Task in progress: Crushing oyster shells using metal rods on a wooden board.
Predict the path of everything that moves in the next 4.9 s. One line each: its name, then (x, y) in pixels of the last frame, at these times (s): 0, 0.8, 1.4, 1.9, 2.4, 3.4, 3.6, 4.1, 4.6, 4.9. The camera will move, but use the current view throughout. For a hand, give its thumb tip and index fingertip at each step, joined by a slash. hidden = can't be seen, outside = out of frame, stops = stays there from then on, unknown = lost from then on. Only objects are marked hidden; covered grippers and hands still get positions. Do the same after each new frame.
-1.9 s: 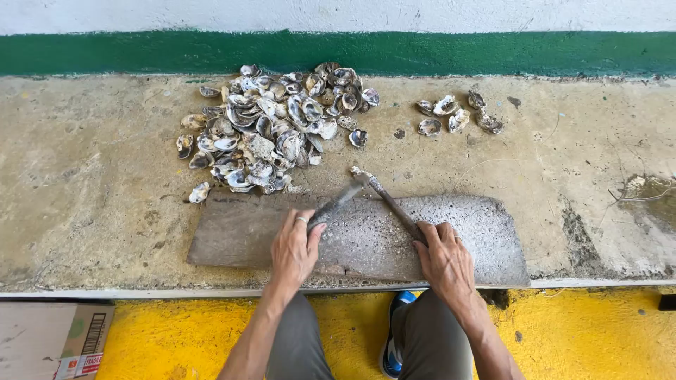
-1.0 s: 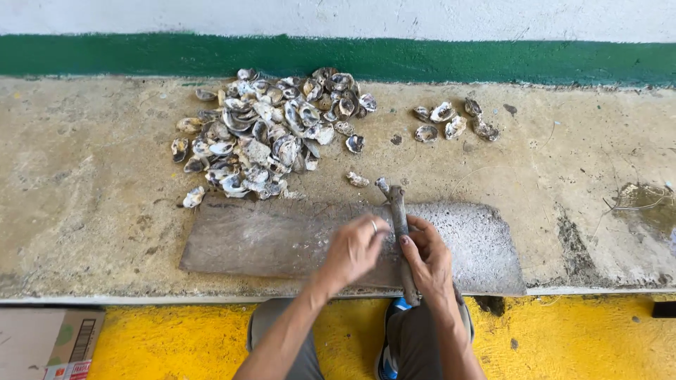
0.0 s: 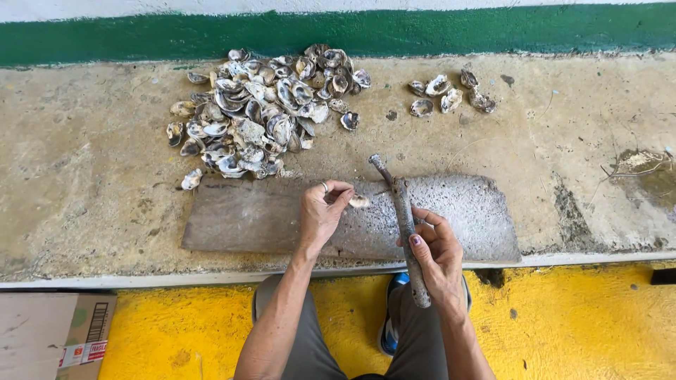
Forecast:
gray metal pipe with a nail: (410, 242) (394, 245) (392, 243) (393, 241) (414, 241) (406, 246) (406, 249) (414, 245) (410, 245) (409, 243)
small narrow oyster shell: (359, 202) (361, 207) (360, 207) (359, 207) (337, 193) (180, 186) stops
white oval oyster shell: hidden hidden hidden hidden hidden hidden hidden (341, 182) (369, 207) (367, 207)
left hand: (352, 192)/(352, 190) (349, 201)/(350, 201) (350, 205)/(354, 200) (361, 216)/(359, 203) (336, 199)/(330, 198) (295, 154)/(271, 125) (292, 141)/(281, 115) (335, 182)/(339, 173) (365, 199)/(366, 201) (361, 195)/(363, 199)
right hand: (412, 237)/(416, 211) (395, 243)/(400, 219) (389, 237)/(391, 214) (389, 231)/(392, 210) (413, 231)/(417, 211) (406, 241)/(410, 219) stops

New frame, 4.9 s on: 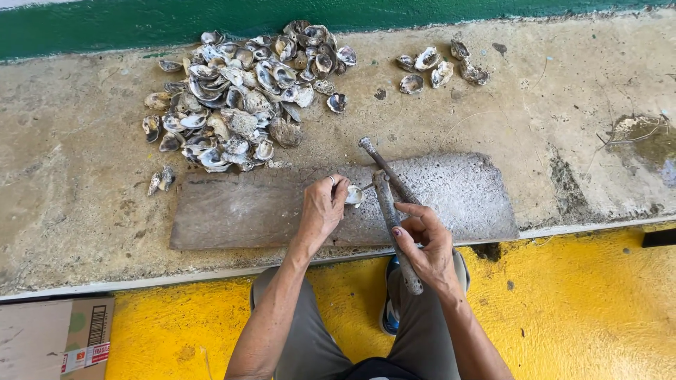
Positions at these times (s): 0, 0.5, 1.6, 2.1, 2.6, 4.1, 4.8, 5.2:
gray metal pipe with a nail: (397, 231) (390, 232) (360, 235) (334, 212) (337, 210) stops
dark metal rod with a flared tip: (400, 187) (400, 187) (402, 195) (407, 187) (429, 172) (388, 193) (388, 196) (406, 176)
left hand: (346, 183)/(349, 187) (348, 181)/(348, 184) (364, 254)/(350, 211) (327, 233)/(325, 198) stops
right hand: (397, 231)/(401, 205) (387, 230)/(390, 205) (391, 214)/(403, 191) (425, 207)/(431, 199) (433, 219)/(442, 172) (413, 223)/(395, 192) (408, 224)/(397, 186) (426, 214)/(430, 176)

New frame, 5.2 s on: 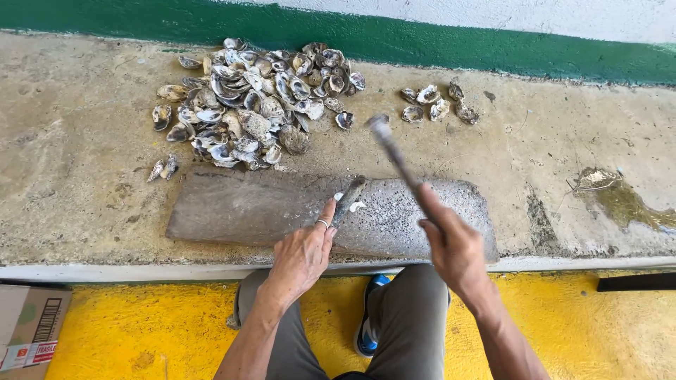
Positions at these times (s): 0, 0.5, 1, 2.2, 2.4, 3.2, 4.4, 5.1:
gray metal pipe with a nail: (342, 209) (343, 207) (340, 209) (342, 206) (342, 205) (333, 222) (411, 239) (406, 240)
dark metal rod with a flared tip: (412, 184) (406, 186) (399, 196) (416, 230) (448, 228) (400, 210) (431, 206) (428, 204)
white oval oyster shell: (350, 202) (350, 202) (350, 202) (350, 202) (350, 202) (353, 191) (345, 193) (416, 134)
left hand: (332, 235)/(327, 201) (332, 233)/(327, 202) (332, 233)/(327, 202) (332, 232)/(326, 201) (332, 232)/(325, 201) (331, 246)/(321, 223) (345, 209)/(353, 199) (406, 131)/(392, 99)
right hand: (425, 220)/(434, 185) (419, 220)/(426, 185) (411, 230)/(405, 195) (405, 271)/(426, 237) (432, 266)/(457, 245) (389, 246)/(395, 244) (414, 220)/(414, 217) (409, 225)/(410, 223)

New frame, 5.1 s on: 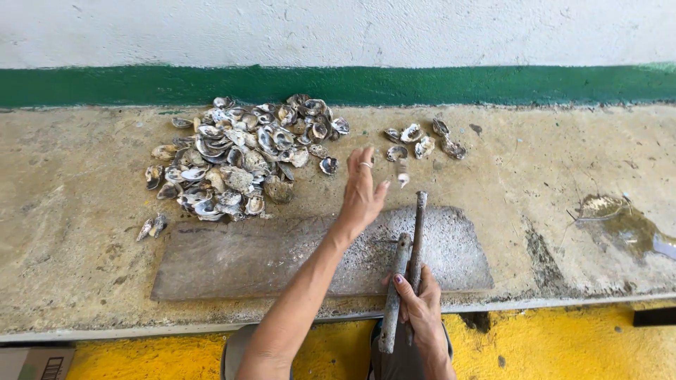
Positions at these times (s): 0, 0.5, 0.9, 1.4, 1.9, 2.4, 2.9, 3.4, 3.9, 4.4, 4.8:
gray metal pipe with a nail: (395, 292) (392, 290) (392, 290) (391, 288) (390, 289) (389, 290) (387, 289) (388, 288) (388, 300) (371, 302) (364, 291)
dark metal rod with a flared tip: (416, 253) (414, 252) (414, 249) (412, 250) (412, 252) (411, 256) (408, 253) (411, 254) (409, 261) (379, 255) (368, 248)
white oval oyster shell: (402, 178) (449, 150) stops
gray and cream cupped oyster shell: hidden hidden (295, 152) (295, 152) (295, 152) (295, 152) (295, 152) (299, 164) (338, 242) (332, 242) (329, 240)
left hand: (388, 179)/(373, 148) (299, 157)/(301, 153) (283, 152)/(290, 134) (280, 162)/(283, 145) (282, 170)/(284, 156) (287, 179)/(287, 163) (278, 151)/(285, 123) (299, 154)/(294, 148) (332, 235)/(327, 233) (327, 238)/(318, 238) (316, 232)/(315, 237)
right hand: (397, 277)/(399, 273) (394, 274)/(398, 271) (392, 273)/(396, 271) (392, 273)/(397, 270) (391, 275)/(397, 272) (391, 275)/(397, 271) (387, 273)/(393, 268) (389, 274)/(397, 270) (387, 284)/(393, 277) (365, 283)/(375, 275) (357, 275)/(371, 266)

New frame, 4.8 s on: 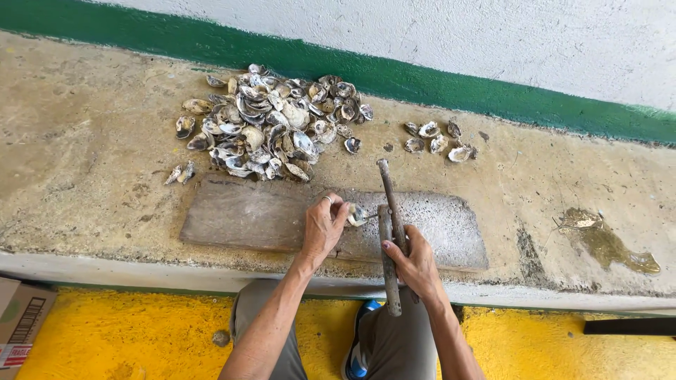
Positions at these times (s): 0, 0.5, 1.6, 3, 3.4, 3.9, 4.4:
gray metal pipe with a nail: (389, 260) (377, 253) (354, 224) (362, 224) (363, 219) stops
dark metal rod with a flared tip: (397, 222) (388, 219) (439, 199) (415, 224) (414, 221) (434, 205) (413, 212)
left hand: (348, 205)/(345, 209) (387, 294)/(369, 254) (342, 245)/(342, 222) (346, 245)/(349, 218) (345, 243)/(346, 216) stops
right hand: (386, 243)/(396, 240) (379, 237)/(382, 240) (433, 245)/(447, 207) (419, 263)/(424, 224) (418, 251)/(424, 215) (435, 239)/(441, 207) (418, 250)/(420, 217)

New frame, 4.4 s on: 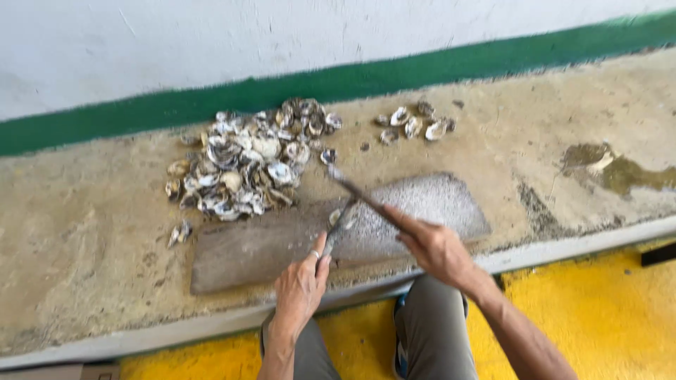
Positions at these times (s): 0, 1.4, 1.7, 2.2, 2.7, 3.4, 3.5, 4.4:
gray metal pipe with a nail: (335, 232) (372, 254) (369, 259) (367, 261) (393, 234) (387, 231) stops
dark metal rod with a flared tip: (380, 210) (371, 216) (359, 221) (351, 225) (393, 204) (386, 202) stops
gray and cream cupped oyster shell: (340, 218) (348, 228) (343, 230) (341, 229) (337, 223) (393, 137) stops
left hand: (326, 259)/(320, 233) (357, 240)/(346, 218) (358, 238)/(345, 222) (351, 228)/(338, 218) (350, 229)/(328, 209) (352, 155)/(341, 135) (322, 163)/(328, 154) (283, 176)/(283, 170)
right hand: (397, 244)/(388, 212) (367, 254)/(378, 234) (364, 262)/(377, 234) (364, 262)/(375, 237) (388, 227)/(396, 207) (382, 232)/(393, 205) stops

